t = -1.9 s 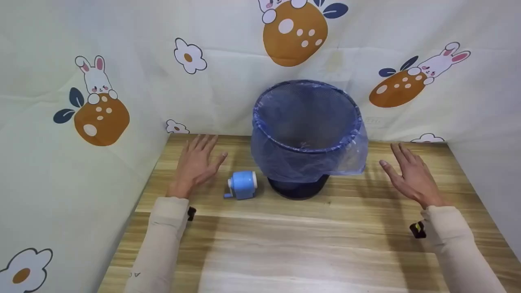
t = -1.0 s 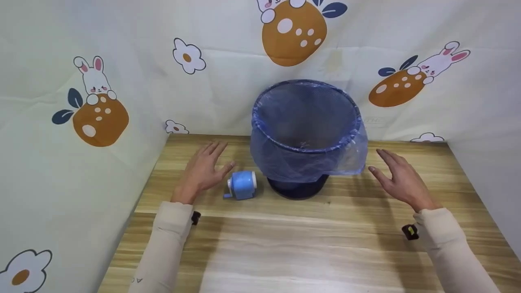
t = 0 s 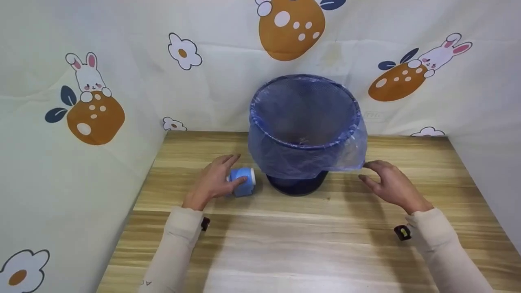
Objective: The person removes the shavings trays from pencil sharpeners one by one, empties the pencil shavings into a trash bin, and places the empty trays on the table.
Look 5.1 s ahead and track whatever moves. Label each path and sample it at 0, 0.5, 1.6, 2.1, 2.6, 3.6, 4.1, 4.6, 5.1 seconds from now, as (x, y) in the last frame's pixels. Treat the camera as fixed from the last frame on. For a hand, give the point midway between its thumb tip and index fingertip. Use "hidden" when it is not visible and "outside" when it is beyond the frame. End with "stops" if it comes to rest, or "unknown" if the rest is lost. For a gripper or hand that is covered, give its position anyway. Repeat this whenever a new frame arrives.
blue pencil sharpener: (242, 181) (243, 180) (243, 181) (247, 185) (254, 189) (265, 195) (272, 196) (280, 197) (286, 200)
left hand: (240, 168) (246, 176) (245, 183) (248, 187) (255, 191) (267, 198) (273, 199) (281, 200) (287, 203)
right hand: (357, 174) (353, 180) (343, 187) (339, 190) (334, 191) (323, 197) (315, 202) (306, 205) (300, 206)

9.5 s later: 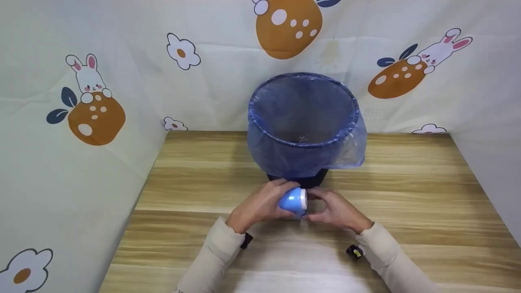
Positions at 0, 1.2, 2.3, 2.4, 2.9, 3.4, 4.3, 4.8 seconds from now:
blue pencil sharpener: (293, 201) (282, 200) (269, 199) (267, 199) (263, 199) (263, 200) stops
clear plastic shavings tray: hidden (304, 205) (313, 202) (314, 201) (321, 199) (324, 197) (325, 198) (330, 193)
left hand: (295, 204) (285, 202) (271, 202) (269, 202) (265, 201) (265, 202) (266, 201) (261, 184)
right hand: (300, 208) (308, 208) (317, 206) (318, 206) (324, 202) (327, 201) (329, 201) (334, 198)

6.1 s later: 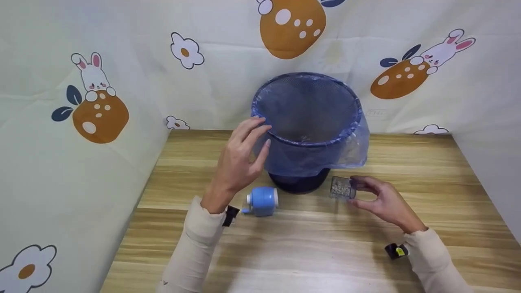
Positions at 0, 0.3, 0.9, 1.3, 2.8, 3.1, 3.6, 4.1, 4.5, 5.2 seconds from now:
clear plastic shavings tray: (343, 188) (345, 188) (349, 185) (352, 182) (396, 147) (396, 134) (374, 118) (340, 112) (320, 110) (308, 112)
right hand: (348, 193) (350, 192) (353, 190) (357, 186) (402, 151) (400, 137) (380, 123) (346, 116) (327, 114) (312, 116)

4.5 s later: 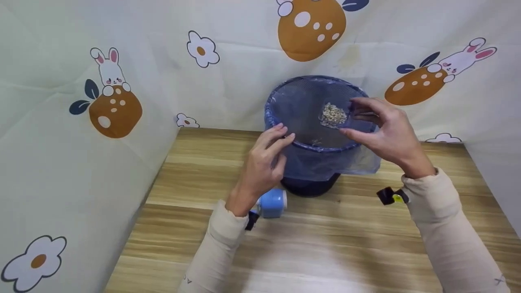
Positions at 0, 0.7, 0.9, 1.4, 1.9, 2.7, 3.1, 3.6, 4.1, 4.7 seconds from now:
clear plastic shavings tray: (336, 114) (323, 116) (324, 114) (323, 113) (323, 112) (320, 111) (319, 111) (319, 110) stops
right hand: (343, 119) (327, 120) (327, 120) (327, 119) (327, 118) (325, 117) stops

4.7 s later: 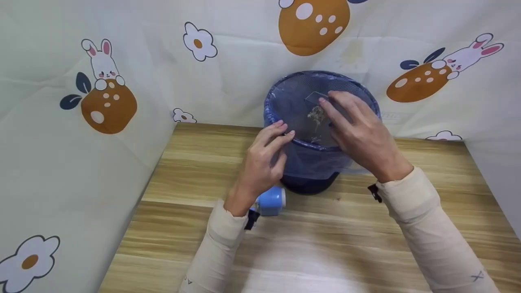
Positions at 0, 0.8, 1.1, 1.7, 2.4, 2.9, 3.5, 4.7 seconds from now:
clear plastic shavings tray: (317, 105) (317, 105) (315, 104) (313, 107) (319, 103) (335, 103) (349, 107) (383, 130)
right hand: (323, 113) (322, 115) (321, 116) (320, 121) (326, 115) (339, 115) (355, 119) (389, 139)

